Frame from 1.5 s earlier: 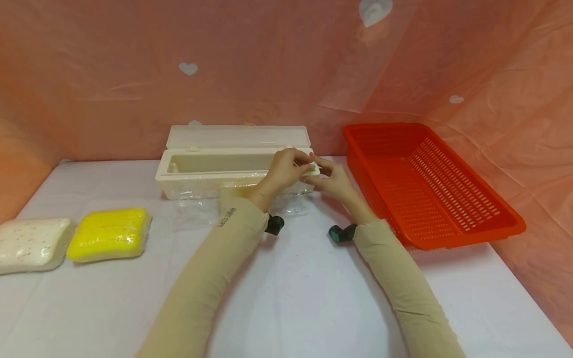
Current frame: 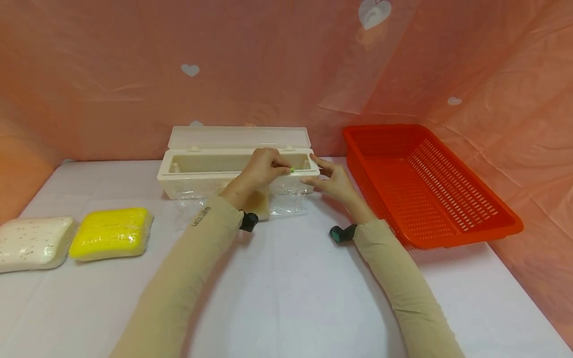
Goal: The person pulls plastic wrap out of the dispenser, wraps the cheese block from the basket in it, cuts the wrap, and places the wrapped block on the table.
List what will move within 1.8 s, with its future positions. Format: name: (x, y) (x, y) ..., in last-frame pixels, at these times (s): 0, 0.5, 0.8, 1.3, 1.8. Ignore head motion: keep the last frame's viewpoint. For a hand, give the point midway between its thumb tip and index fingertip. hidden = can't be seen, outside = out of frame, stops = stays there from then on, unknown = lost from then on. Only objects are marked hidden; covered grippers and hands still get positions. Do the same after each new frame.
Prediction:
green slide cutter: (289, 170) (276, 170) (265, 170) (249, 172) hidden
left hand: (287, 169) (274, 170) (262, 169) (245, 170) unknown

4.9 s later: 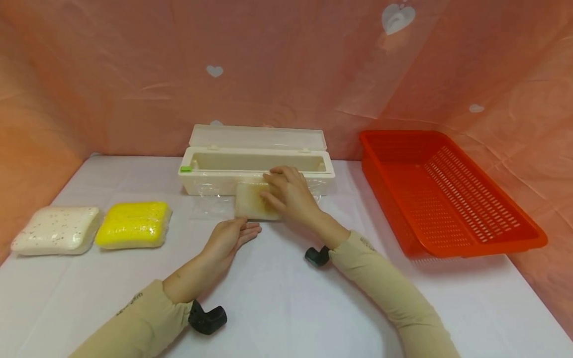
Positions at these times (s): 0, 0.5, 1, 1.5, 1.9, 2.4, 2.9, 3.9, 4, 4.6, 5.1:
speckled cream cheese block: (258, 201) (254, 210) (263, 223) (262, 234) (260, 239) stops
clear plastic wrap sheet: (256, 200) (253, 209) (267, 230) (265, 246) (261, 250) (261, 251) (262, 250) (264, 259) stops
left hand: (246, 221) (241, 219) (241, 221) (241, 226) (242, 224) (252, 219) (254, 215) (252, 227) (254, 232) (255, 239) (244, 247)
right hand: (259, 186) (264, 199) (273, 214) (275, 227) (275, 230) (262, 214) (263, 214) (271, 218) (272, 222) (273, 234) (274, 245)

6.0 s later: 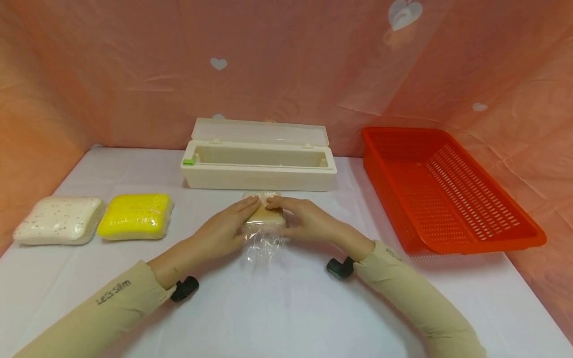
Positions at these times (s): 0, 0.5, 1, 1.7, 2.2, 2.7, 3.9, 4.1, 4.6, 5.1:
speckled cream cheese block: (263, 214) (263, 217) (263, 217) (262, 215) (263, 216) (265, 215) (247, 213) (238, 212) (216, 212) hidden
clear plastic wrap sheet: (263, 229) (263, 217) (263, 216) (262, 215) (263, 216) (265, 215) (247, 213) (238, 212) (216, 212) hidden
left hand: (254, 216) (256, 212) (254, 211) (257, 230) (258, 230) (269, 230) (223, 192) (212, 192) (188, 199) unknown
right hand: (267, 221) (267, 217) (267, 212) (269, 231) (273, 224) (279, 201) (262, 202) (256, 205) (235, 208) unknown

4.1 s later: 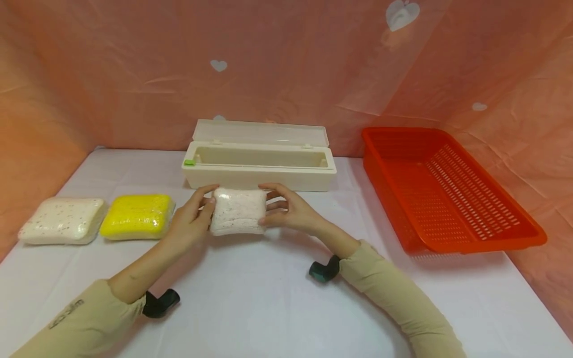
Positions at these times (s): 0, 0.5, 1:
speckled cream cheese block: (238, 212) (217, 212) hidden
clear plastic wrap sheet: (238, 212) (217, 212) hidden
left hand: (213, 192) (189, 198) unknown
right hand: (256, 205) (235, 208) unknown

